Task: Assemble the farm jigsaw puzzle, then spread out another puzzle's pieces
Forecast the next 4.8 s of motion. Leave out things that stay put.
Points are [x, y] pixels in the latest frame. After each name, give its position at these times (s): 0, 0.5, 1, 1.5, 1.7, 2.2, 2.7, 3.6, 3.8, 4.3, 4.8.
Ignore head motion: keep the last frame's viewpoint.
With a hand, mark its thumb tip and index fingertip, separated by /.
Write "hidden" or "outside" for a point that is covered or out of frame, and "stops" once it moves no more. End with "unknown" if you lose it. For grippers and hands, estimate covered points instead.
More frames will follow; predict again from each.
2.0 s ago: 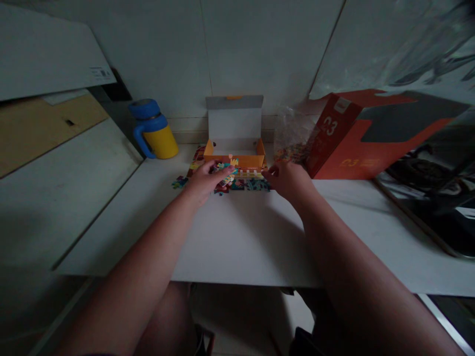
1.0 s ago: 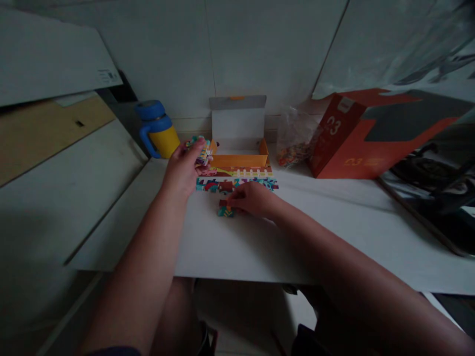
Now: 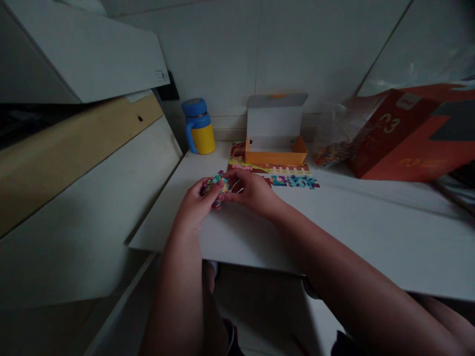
stack of jigsaw pieces: [216, 188] [214, 188] [219, 189] [216, 189] [215, 189] [199, 183] [207, 191] [197, 185] [197, 184] [200, 185] [211, 187]
pale green and white jigsaw piece: hidden hidden hidden [229, 180] [231, 180] [237, 173] [232, 199] [233, 192] stops
left hand: [225, 182]/[219, 183] [225, 185]/[222, 185] [228, 198]/[224, 183] [231, 196]/[221, 182] [225, 190]/[218, 181] [206, 178]/[199, 175] [214, 188]/[208, 184] [204, 180]/[196, 177] [203, 180]/[195, 178] [207, 181]/[199, 178] [218, 185]/[210, 179]
right hand: [219, 197]/[222, 181] [217, 191]/[225, 187] [217, 196]/[228, 186] [223, 182]/[231, 182] [224, 180]/[235, 179] [240, 163]/[253, 167] [237, 189]/[243, 192] [244, 180]/[252, 188] [256, 176]/[265, 187] [245, 192]/[255, 201] [237, 181]/[246, 184]

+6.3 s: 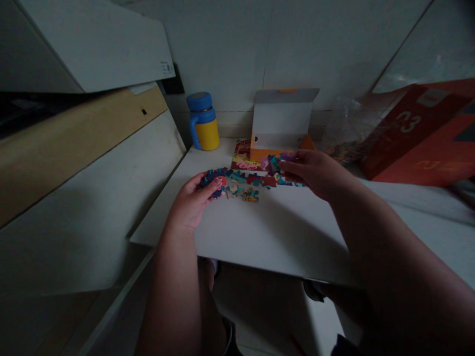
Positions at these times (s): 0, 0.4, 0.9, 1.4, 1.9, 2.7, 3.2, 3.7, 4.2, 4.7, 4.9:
stack of jigsaw pieces: [215, 183] [221, 179] [226, 180] [235, 184] [258, 195] [253, 189] [260, 193] [258, 197] [247, 191] [261, 198] [260, 197]
magenta and navy jigsaw piece: [278, 163] [271, 194] [269, 197] stops
red and navy jigsaw piece: hidden hidden hidden hidden [270, 197] [321, 196] [307, 200] stops
plain navy jigsaw piece: hidden hidden hidden hidden hidden hidden hidden [293, 174] [327, 202] stops
left hand: [223, 181]/[217, 176] [231, 177]/[224, 171] [235, 178]/[227, 175] [246, 184]/[240, 180] [273, 200]/[268, 188] [261, 189]/[254, 183] [270, 194]/[261, 186] [274, 202]/[264, 189] [265, 193]/[252, 183] [276, 210]/[266, 193] [270, 205]/[262, 190]
right hand: [274, 167]/[282, 165] [278, 195]/[284, 196] [294, 194]/[299, 192] [275, 199]/[279, 195] [273, 190]/[272, 189] [313, 193]/[319, 197] [287, 180]/[288, 185] [297, 176]/[301, 178] [324, 193]/[333, 197] [273, 196]/[268, 191] [276, 188]/[272, 185]

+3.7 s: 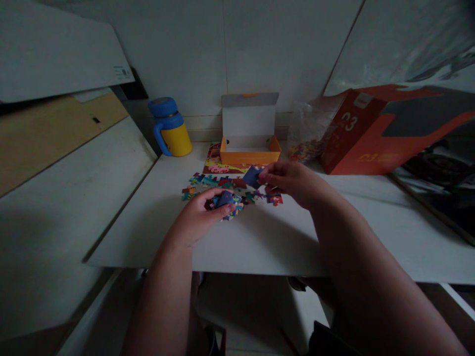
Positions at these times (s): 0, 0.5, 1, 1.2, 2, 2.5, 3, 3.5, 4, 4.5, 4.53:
stack of jigsaw pieces: [224, 203] [213, 197] [227, 204] [226, 202] [149, 189] [150, 194] [156, 192] [156, 193] [196, 202] [199, 207] [199, 207]
plain navy jigsaw piece: [253, 177] [292, 199] stops
navy jigsaw piece with orange patch: hidden hidden [229, 200] [232, 193] [188, 208] [177, 216] [173, 216] stops
dark blue patterned jigsaw piece: hidden hidden hidden hidden hidden hidden hidden [194, 222] [184, 226] stops
left hand: [237, 206]/[231, 193] [228, 198]/[219, 188] [239, 214]/[233, 197] [234, 210]/[229, 194] [158, 186]/[152, 178] [158, 190]/[155, 180] [164, 189]/[159, 179] [165, 189]/[162, 180] [201, 204]/[202, 193] [210, 213]/[212, 193] [210, 212]/[212, 193]
right hand: [259, 178]/[265, 180] [290, 191]/[298, 194] [235, 201]/[234, 195] [238, 192]/[239, 189] [194, 210]/[201, 208] [184, 216]/[189, 213] [177, 223]/[180, 203] [202, 225]/[204, 220] [200, 204]/[207, 198] [207, 207]/[215, 203] [207, 206]/[215, 204]

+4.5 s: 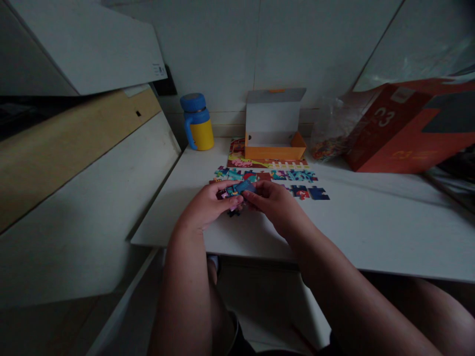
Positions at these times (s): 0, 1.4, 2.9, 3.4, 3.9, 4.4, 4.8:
stack of jigsaw pieces: [231, 195] [217, 184] [249, 192] [257, 195] [260, 198] [260, 196] [267, 201]
blue jigsaw edge piece: [244, 188] [248, 209] stops
navy and green jigsaw piece: hidden [281, 200] [270, 212] stops
dark teal and yellow jigsaw piece: hidden hidden [297, 190] [287, 206] stops
purple jigsaw piece: hidden hidden hidden hidden [304, 190] [307, 209] [307, 211]
left hand: [244, 200]/[241, 183] [229, 183]/[223, 174] [253, 192]/[253, 178] [265, 196]/[262, 182] [268, 202]/[268, 186] [269, 199]/[266, 185] [283, 210]/[282, 193]
right hand: [242, 193]/[246, 192] [274, 203]/[279, 194] [299, 196]/[303, 194] [283, 200]/[286, 200] [309, 194]/[311, 201] [308, 208]/[314, 209] [284, 203]/[287, 208]

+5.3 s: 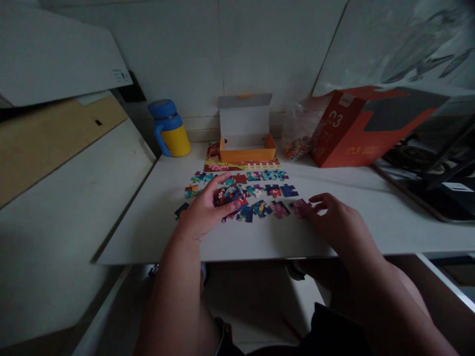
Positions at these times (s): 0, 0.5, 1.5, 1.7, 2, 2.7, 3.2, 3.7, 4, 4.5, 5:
stack of jigsaw pieces: [230, 198] [233, 199] [145, 258] [163, 267] [162, 279] [162, 265] [160, 262] [176, 254] [187, 253] [198, 250] [214, 248]
dark green and red jigsaw piece: hidden hidden hidden hidden hidden [209, 240] [199, 235] hidden hidden hidden hidden
navy and teal jigsaw piece: hidden hidden hidden hidden hidden hidden hidden [214, 239] [227, 233] hidden hidden
left hand: [242, 203]/[233, 176] [247, 203]/[236, 187] [136, 247]/[152, 240] [154, 247]/[167, 243] [160, 255]/[167, 240] [152, 253]/[147, 248] [151, 250]/[145, 245] [173, 246]/[166, 240] [186, 241]/[176, 234] [192, 240]/[190, 234] [225, 239]/[212, 230]
right hand: [303, 203]/[311, 203] [245, 210]/[250, 206] [169, 242]/[178, 237] [155, 278]/[171, 252] [166, 267]/[177, 258] [205, 238]/[216, 230] [196, 233]/[208, 231] [211, 242]/[219, 234] [222, 237]/[230, 230] [235, 236]/[241, 234] [238, 247]/[246, 240]

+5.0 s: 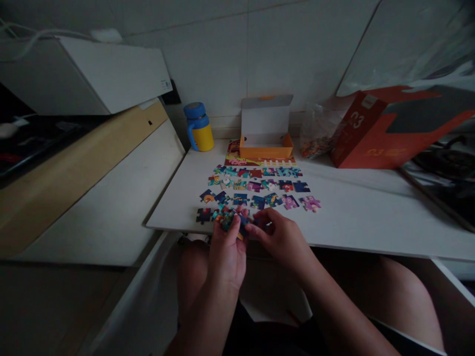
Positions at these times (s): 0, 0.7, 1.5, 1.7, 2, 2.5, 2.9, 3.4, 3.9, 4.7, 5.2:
stack of jigsaw pieces: [231, 222] [248, 220] [272, 218] [266, 215] [265, 211] [289, 213] [296, 210] [294, 195] [282, 163] [297, 166] [293, 165]
navy and yellow jigsaw piece: [244, 226] [277, 221] [280, 221] stops
blue and turquoise jigsaw piece: hidden hidden [290, 219] [303, 216] [294, 223] [303, 221] stops
light turquoise jigsaw piece: hidden hidden hidden hidden hidden hidden [307, 208] [314, 181] [317, 170] hidden hidden
turquoise and orange jigsaw piece: hidden hidden hidden hidden hidden hidden hidden hidden hidden [303, 164] [315, 165]
left hand: [240, 216]/[229, 210] [246, 211]/[240, 209] [283, 213]/[268, 208] [276, 212]/[259, 207] [273, 208]/[257, 204] [291, 206]/[283, 205] [310, 203]/[292, 201] [305, 193]/[295, 192] [292, 162]/[284, 163] [313, 169]/[303, 167] [304, 166]/[298, 166]
right hand: [249, 225]/[256, 221] [285, 220]/[286, 220] [297, 217]/[299, 221] [305, 215]/[309, 218] [299, 220]/[306, 220] [324, 217]/[324, 225] [311, 211]/[312, 210] [317, 177]/[316, 186] [324, 168]/[326, 171] [310, 167]/[308, 172] [323, 165]/[321, 168]

